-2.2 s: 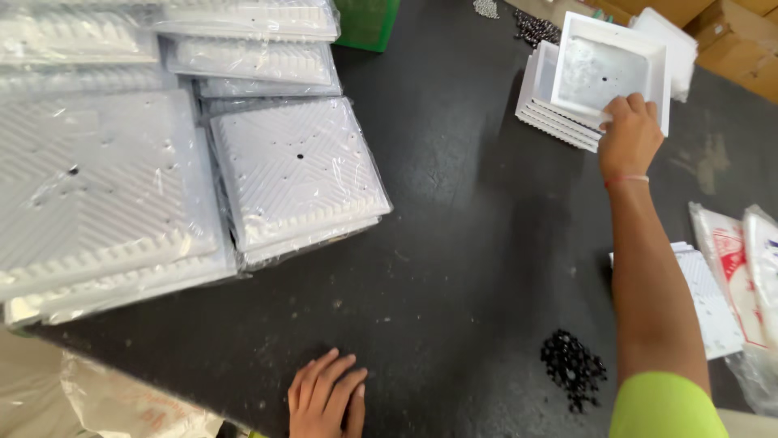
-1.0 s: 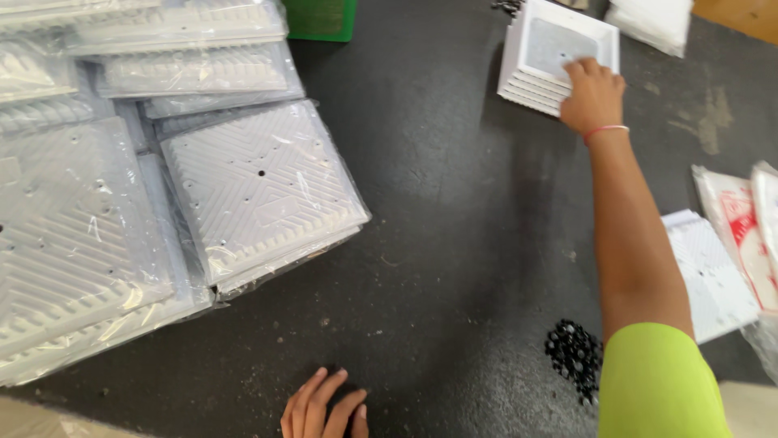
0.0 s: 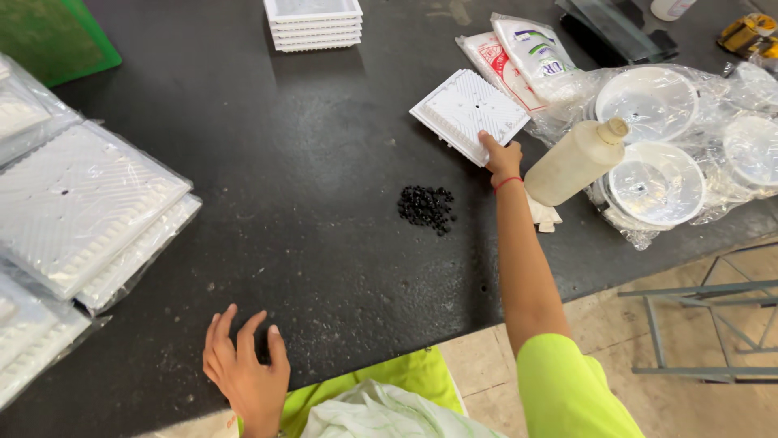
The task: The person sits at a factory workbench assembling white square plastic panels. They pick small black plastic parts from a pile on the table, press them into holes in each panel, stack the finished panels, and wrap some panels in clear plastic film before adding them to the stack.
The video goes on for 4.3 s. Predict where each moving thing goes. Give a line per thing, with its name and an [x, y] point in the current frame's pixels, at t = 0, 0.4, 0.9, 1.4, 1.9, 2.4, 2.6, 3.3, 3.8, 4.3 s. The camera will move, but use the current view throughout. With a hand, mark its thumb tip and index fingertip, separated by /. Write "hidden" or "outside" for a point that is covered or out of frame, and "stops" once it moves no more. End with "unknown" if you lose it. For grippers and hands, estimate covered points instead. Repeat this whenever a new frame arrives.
white square plastic panel: [470, 113] [478, 126] [446, 126] [299, 223] [307, 309] [319, 218] [302, 283] [313, 318] [314, 310] [312, 310]
left hand: [272, 331]/[262, 316] [274, 333]/[268, 323] [279, 333]/[270, 321] [251, 335]/[252, 314] [256, 339]/[271, 320] [239, 339]/[249, 311] [226, 350]/[243, 322] [257, 364]/[253, 342] [261, 355]/[256, 333] [259, 352]/[255, 330]
right hand: [482, 126]/[495, 130] [497, 132]/[496, 134] [476, 145]/[468, 137] [378, 216]/[366, 208] [377, 325]/[355, 328] [384, 237]/[376, 229] [373, 269]/[367, 266] [450, 236]/[486, 204] [391, 216]/[415, 178] [402, 215]/[415, 181]

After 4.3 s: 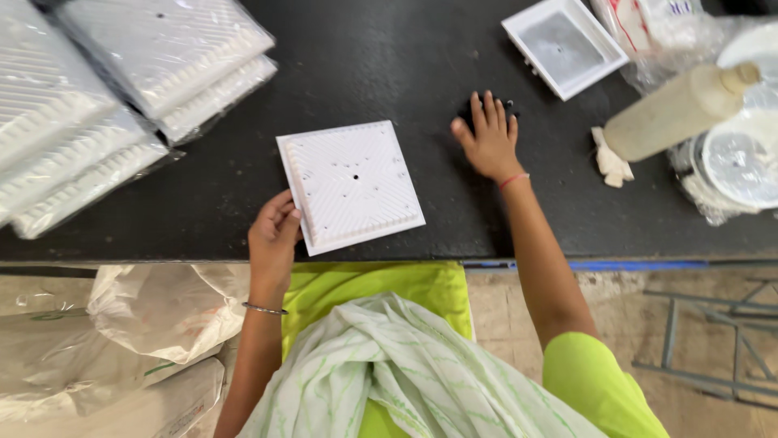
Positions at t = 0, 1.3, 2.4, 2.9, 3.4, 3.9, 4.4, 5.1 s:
left hand: [297, 211]/[296, 192] [299, 210]/[297, 191] [308, 209]/[305, 189] [310, 209]/[305, 189] [312, 209]/[307, 189] [311, 209]/[307, 188] [314, 212]/[307, 189] [310, 189]/[316, 180]
right hand: [456, 126]/[477, 96] [468, 154]/[473, 148] [364, 178]/[358, 167] [362, 180]/[357, 168] [363, 169]/[356, 147] [366, 176]/[336, 120] [367, 178]/[337, 127] [432, 163]/[430, 150]

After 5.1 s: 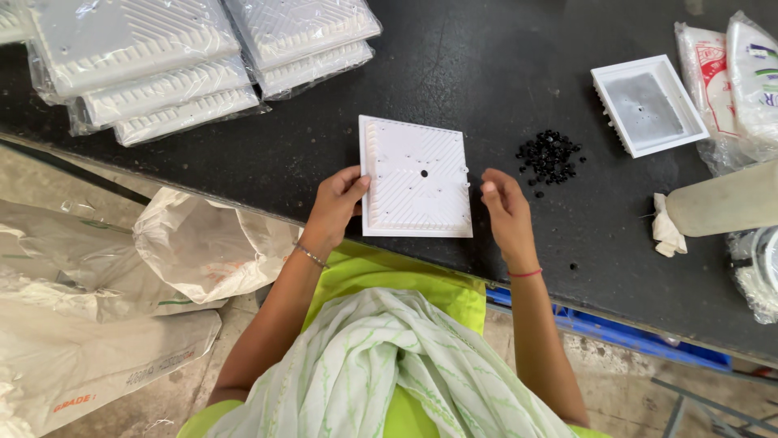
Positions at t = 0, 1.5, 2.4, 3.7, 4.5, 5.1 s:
white square plastic panel: [416, 176] [402, 170] [419, 171] outside hidden hidden
white square plastic panel: [648, 106] [648, 106] [648, 106] [648, 106] [648, 106] [656, 88]
left hand: [366, 178]/[373, 171] [361, 130]/[367, 102] [366, 143]/[378, 130] [360, 225]/[361, 219] [349, 186]/[351, 182] [356, 186]/[360, 180]
right hand: [488, 186]/[487, 173] [455, 207]/[469, 184] [483, 209]/[474, 202] outside [550, 60]/[564, 34] [648, 110]/[649, 101]

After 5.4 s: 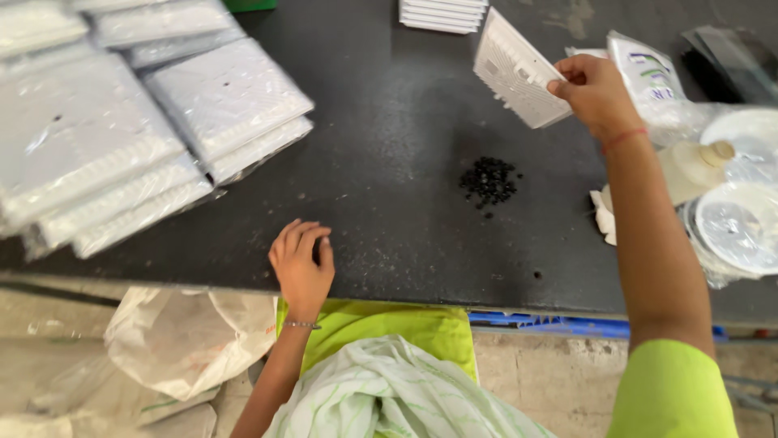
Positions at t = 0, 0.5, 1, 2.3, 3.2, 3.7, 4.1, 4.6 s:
white square plastic panel: [520, 71] [382, 182] [364, 229] stops
left hand: [324, 240]/[325, 232] [327, 213]/[332, 196] [310, 235]/[311, 222] [312, 240]/[310, 225] [323, 239]/[318, 223] stops
right hand: [548, 84]/[553, 72] [451, 177]/[437, 179] [425, 230]/[418, 225] [471, 208]/[475, 201] [376, 225]/[370, 215] [374, 227]/[367, 216] [379, 217]/[370, 194] [379, 225]/[349, 172]

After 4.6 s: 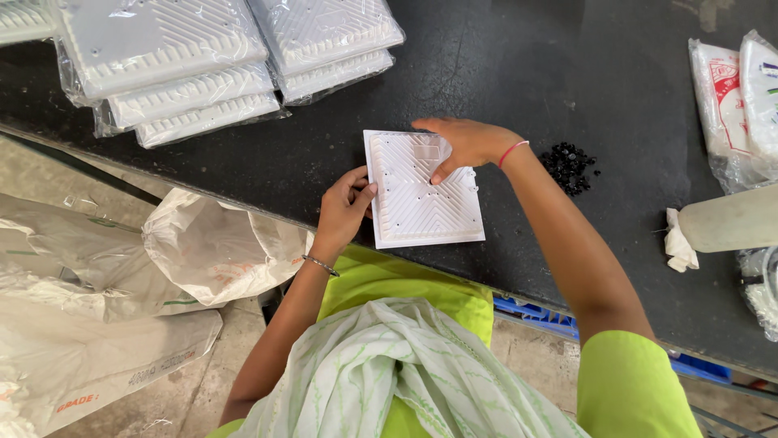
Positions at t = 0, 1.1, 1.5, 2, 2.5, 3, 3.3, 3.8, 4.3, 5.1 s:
white square plastic panel: [423, 187] [438, 186] [464, 180] outside outside outside outside outside stops
left hand: [375, 186]/[374, 169] [389, 189]/[389, 169] [398, 155]/[373, 107] [396, 184]/[361, 144] [379, 196]/[363, 177] [373, 231]/[368, 221] [374, 210]/[372, 206] [393, 182]/[371, 144] [356, 130]/[317, 73] [353, 59]/outside
right hand: [436, 187]/[417, 123] [500, 183]/[483, 168] [514, 219]/[507, 198] [622, 37]/[624, 15] outside outside outside [419, 59]/[406, 1] [694, 130]/[748, 122] [530, 240]/[541, 226]

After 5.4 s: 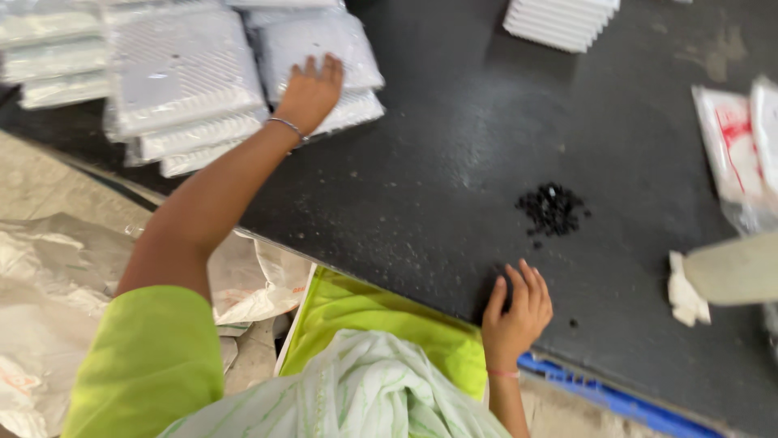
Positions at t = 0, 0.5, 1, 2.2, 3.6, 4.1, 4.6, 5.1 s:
pack of white panels wrapped in clear plastic: [320, 51] [320, 51] [321, 55] [419, 159] [373, 165] [371, 166] [396, 164] [398, 166]
left hand: [330, 81]/[341, 49] [330, 43]/[264, 12] [328, 44]/[244, 24] [377, 158]/[357, 136] [368, 136]/[367, 126] [364, 133]/[363, 113] [386, 144]/[388, 120] [395, 146]/[399, 123]
right hand: [502, 278]/[509, 268] [500, 281]/[505, 271] [501, 283]/[503, 273] [414, 213]/[476, 177] [385, 152]/[383, 136] [398, 130]/[402, 124] [448, 134]/[441, 134] [454, 122]/[468, 105]

